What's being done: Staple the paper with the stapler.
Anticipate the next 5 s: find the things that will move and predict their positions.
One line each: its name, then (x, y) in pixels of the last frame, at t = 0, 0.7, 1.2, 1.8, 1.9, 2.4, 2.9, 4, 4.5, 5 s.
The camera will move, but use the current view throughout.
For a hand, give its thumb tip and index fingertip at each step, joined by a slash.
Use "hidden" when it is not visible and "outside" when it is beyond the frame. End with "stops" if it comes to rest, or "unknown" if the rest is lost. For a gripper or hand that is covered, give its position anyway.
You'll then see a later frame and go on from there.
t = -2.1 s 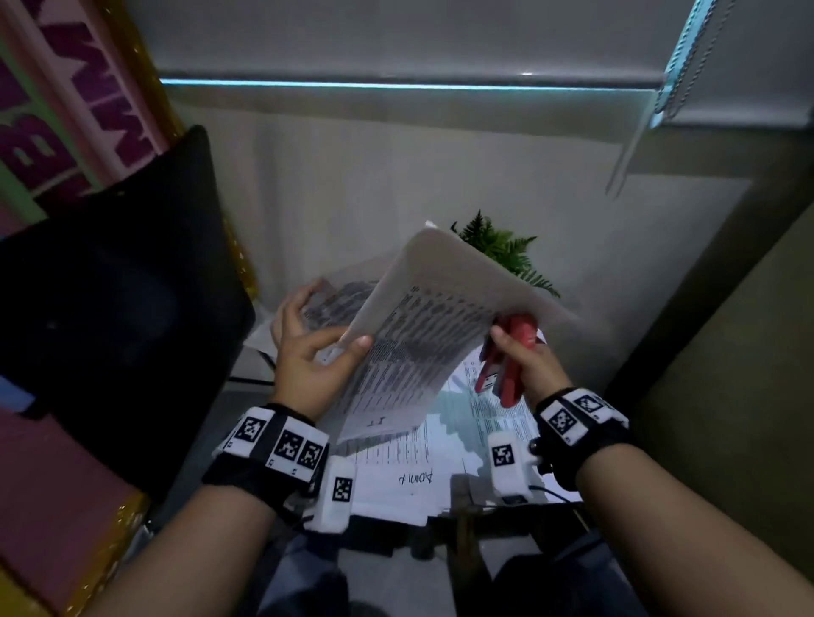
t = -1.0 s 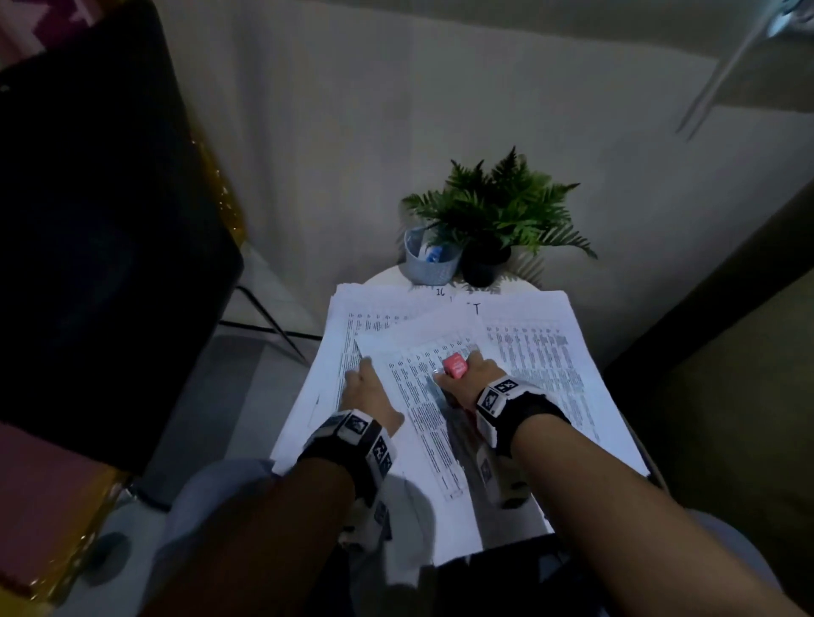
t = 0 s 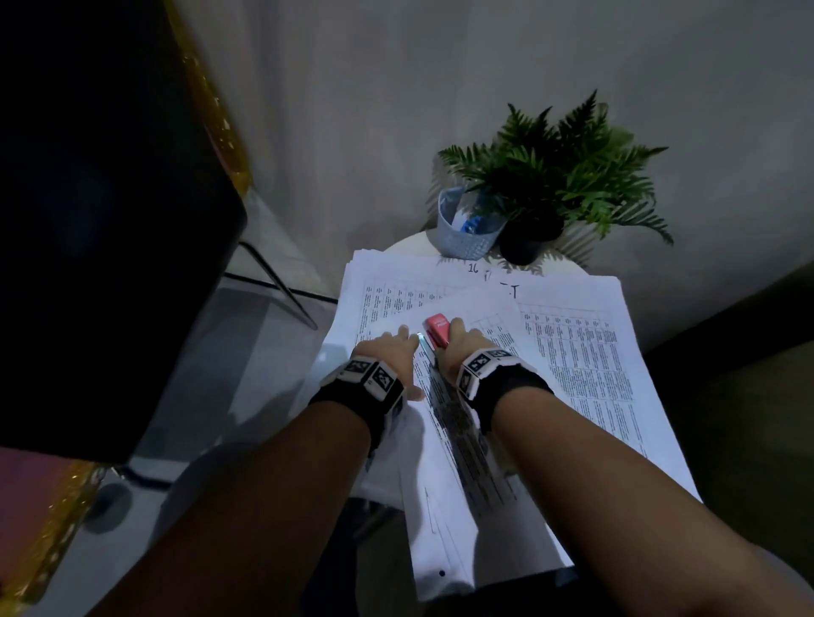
red stapler: (438, 331) (433, 323) (437, 322) (438, 323) (441, 325) (487, 325) (472, 313) (475, 311) (488, 321) (577, 336)
printed sheets marked IT: (460, 439) (460, 439) (460, 439) (460, 439) (460, 439) (460, 439) (460, 439) (460, 439) (460, 439) (485, 421)
left hand: (424, 395)/(415, 335) (427, 394)/(410, 339) (427, 393)/(412, 334) (426, 393)/(412, 334) (427, 395)/(412, 336) (445, 383)/(441, 322) (451, 391)/(446, 321) (455, 390)/(452, 319) (446, 383)/(445, 319) (420, 349)/(396, 321)
right hand: (440, 360)/(453, 338) (437, 343)/(448, 329) (433, 334)/(450, 326) (435, 337)/(451, 328) (438, 339)/(454, 329) (484, 340)/(499, 329) (474, 327)/(486, 313) (472, 323)/(488, 313) (486, 332)/(503, 325) (564, 345)/(599, 336)

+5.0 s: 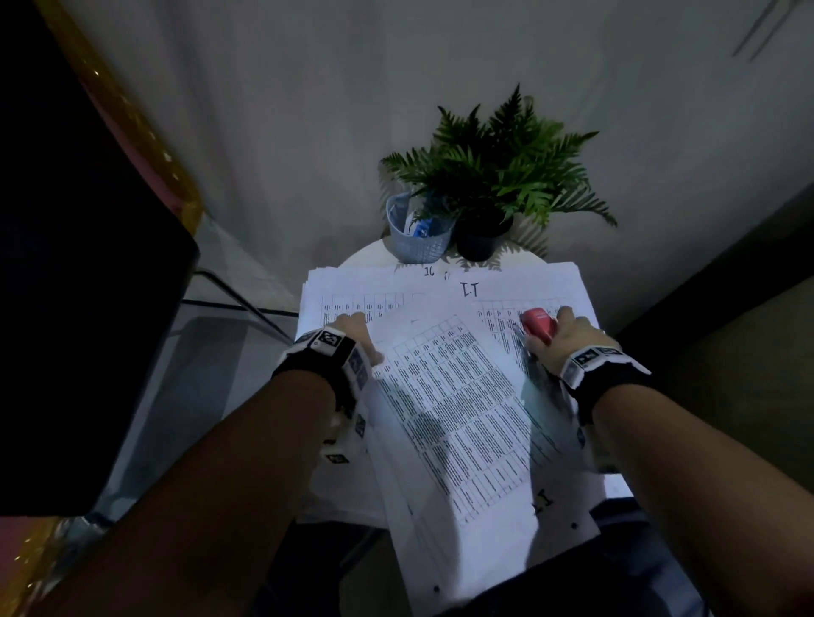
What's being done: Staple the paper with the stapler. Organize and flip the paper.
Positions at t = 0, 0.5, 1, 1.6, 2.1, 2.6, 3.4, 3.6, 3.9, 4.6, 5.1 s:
red stapler: (538, 326) (556, 338) stops
printed sheets marked IT: (460, 420) (440, 390) (451, 392) (458, 391) (459, 393) (471, 397) (478, 382) (465, 387) (451, 393) stops
left hand: (383, 358)/(359, 332) (412, 352)/(422, 341) (431, 381)/(446, 361) (433, 353)/(439, 342) (437, 350)/(439, 338) (404, 340)/(403, 330) (405, 333)/(405, 319) (408, 344)/(416, 338) (398, 369)/(418, 382) (445, 339)/(444, 338) (441, 341)/(446, 340)
right hand: (525, 336)/(560, 323) (436, 336)/(443, 345) (442, 373)/(447, 379) (454, 371)/(455, 385) (460, 382)/(467, 388) (607, 338)/(607, 341) (755, 315)/(742, 330) (604, 328)/(599, 339) (474, 323)/(480, 334) (444, 344)/(466, 362) (466, 350)/(466, 355)

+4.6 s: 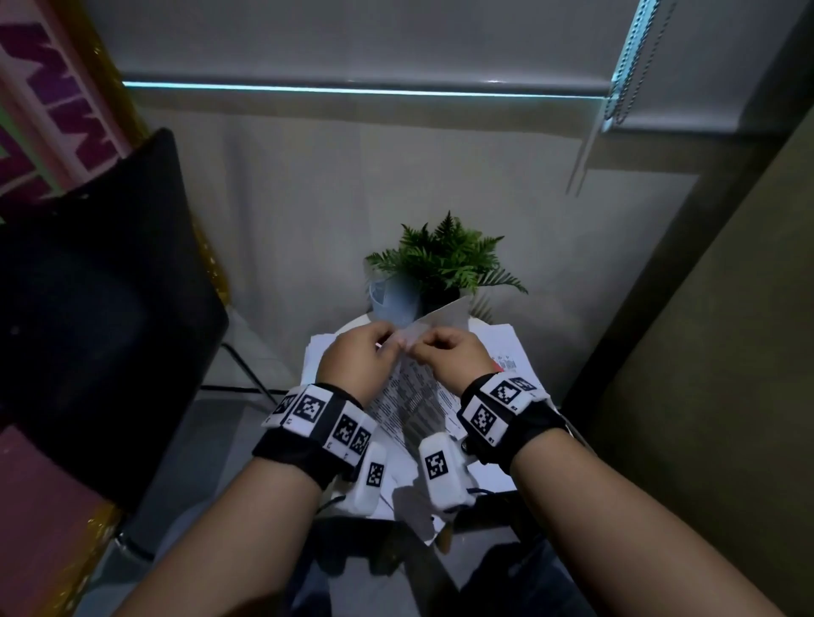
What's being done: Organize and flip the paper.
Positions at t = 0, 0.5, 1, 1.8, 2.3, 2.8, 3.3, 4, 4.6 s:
printed sheets marked IT: (417, 401) (421, 405) (421, 413) (437, 412) (437, 399) (414, 337) (400, 347) (409, 327) (396, 318)
left hand: (404, 336)/(405, 339) (403, 341)/(407, 344) (391, 344)/(392, 346) (381, 342)/(372, 343) (393, 325)/(381, 330) (337, 287)/(283, 261) (352, 316)/(317, 298) (370, 292)/(369, 266) (304, 329)/(293, 320)
right hand: (405, 346)/(417, 351) (419, 348)/(419, 351) (455, 323)/(453, 327) (641, 322)/(631, 325) (523, 320)/(526, 308) (461, 288)/(474, 280) (433, 289)/(446, 281) (447, 267)/(446, 244) (485, 308)/(490, 301)

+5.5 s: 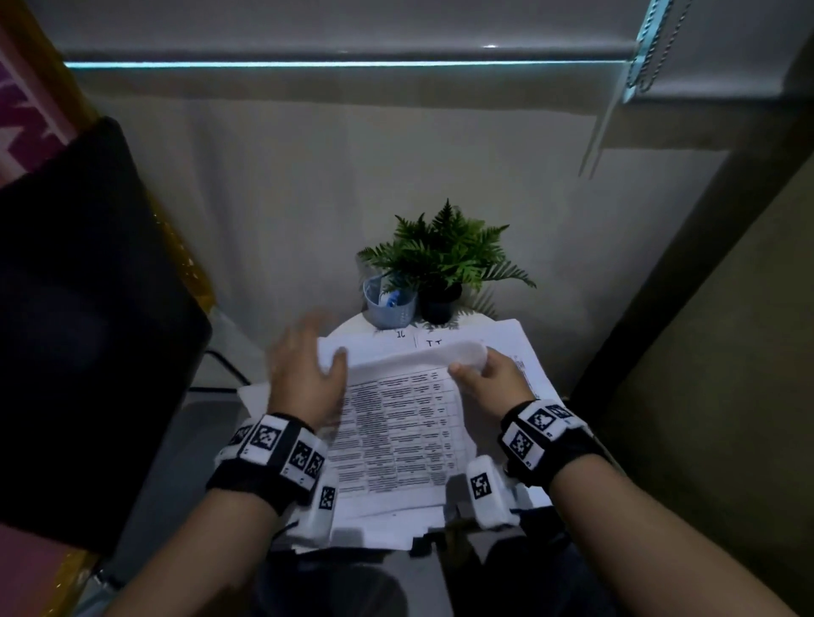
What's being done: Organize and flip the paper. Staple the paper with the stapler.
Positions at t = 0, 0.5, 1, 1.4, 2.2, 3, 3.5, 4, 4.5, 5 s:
red stapler: hidden hidden (493, 378) (527, 324) (492, 313) (546, 309) (520, 384) (507, 399) (534, 384) (530, 387)
printed sheets marked IT: (382, 433) (394, 415) (395, 415) (401, 420) (402, 437) (398, 443) (369, 377) (445, 417) (493, 408) (484, 412)
left hand: (344, 346)/(319, 309) (404, 349)/(414, 324) (403, 358)/(406, 336) (403, 356)/(412, 331) (425, 367)/(435, 336) (367, 370)/(359, 362) (292, 347)/(292, 347) (362, 395)/(359, 400) (345, 422)/(310, 414) (353, 429)/(299, 411)
right hand: (451, 362)/(451, 360) (459, 328)/(463, 332) (490, 386)/(508, 373) (515, 306)/(520, 305) (487, 282)/(480, 296) (550, 269)/(535, 286) (533, 333)/(505, 367) (492, 360)/(489, 389) (513, 360)/(528, 380) (511, 358)/(531, 374)

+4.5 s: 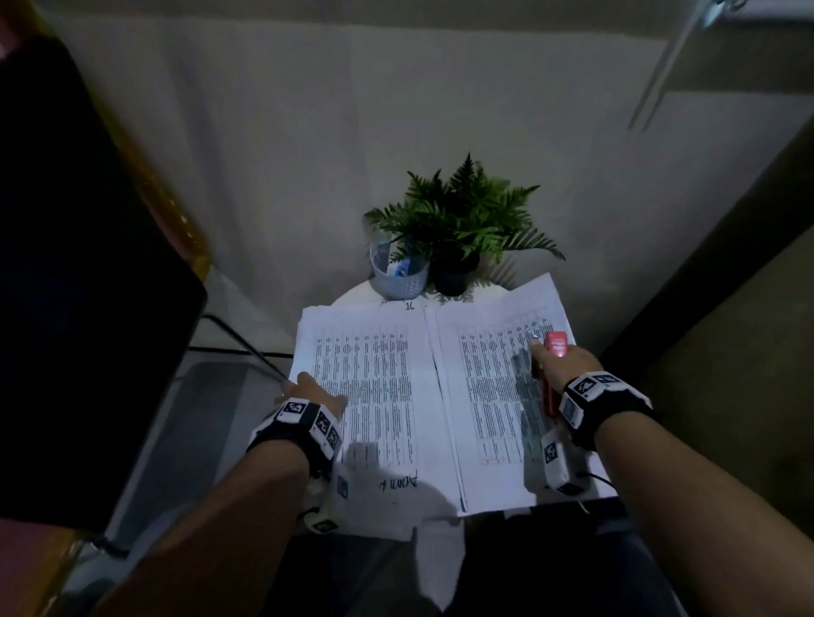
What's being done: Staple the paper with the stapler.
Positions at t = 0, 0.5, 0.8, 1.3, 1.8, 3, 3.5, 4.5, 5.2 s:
red stapler: (552, 366) (547, 368) (519, 374) (471, 364) (532, 340) (409, 375) (401, 365) (401, 360) (410, 366)
printed sheets marked IT: (506, 394) (481, 359) stops
printed sheets marked ADMIN: (369, 407) (369, 407) (375, 400) (376, 350) (437, 429) (430, 471) (447, 467) stops
left hand: (346, 399)/(310, 388) (354, 407)/(298, 384) (331, 375)/(315, 373) (324, 385)/(316, 379) (365, 377)/(346, 371) (390, 418)/(385, 370) stops
right hand: (532, 341)/(547, 364) (530, 339)/(550, 356) (496, 342)/(508, 370) (467, 310)/(443, 339) (515, 278)/(521, 313) (410, 395)/(419, 379) (405, 381)/(412, 364) (397, 371)/(414, 358) (409, 377)/(422, 366)

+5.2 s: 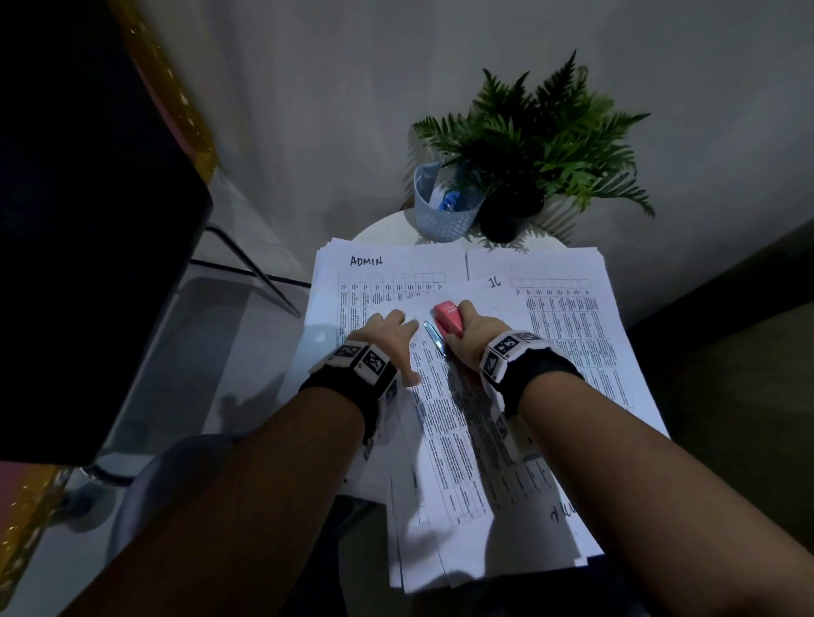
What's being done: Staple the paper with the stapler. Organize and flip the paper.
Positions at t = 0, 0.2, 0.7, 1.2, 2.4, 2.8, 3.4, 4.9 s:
red stapler: (448, 319) (470, 316) (477, 304) (473, 308) (471, 305) (521, 313) hidden hidden
printed sheets marked ADMIN: (468, 433) (468, 433) (468, 433) (468, 433) (468, 433) (475, 422) (470, 383) (480, 386)
left hand: (419, 379)/(416, 322) (434, 382)/(434, 320) (446, 385)/(441, 313) (446, 386)/(444, 309) (447, 389)/(445, 310) (421, 342)/(410, 291) (416, 297)/(415, 284) (449, 340)/(450, 328)
right hand: (446, 333)/(460, 320) (471, 332)/(481, 317) (478, 318)/(493, 296) (474, 322)/(486, 305) (462, 313)/(483, 304) (519, 329)/(539, 303) (543, 299)/(560, 290) (538, 332)/(539, 357)

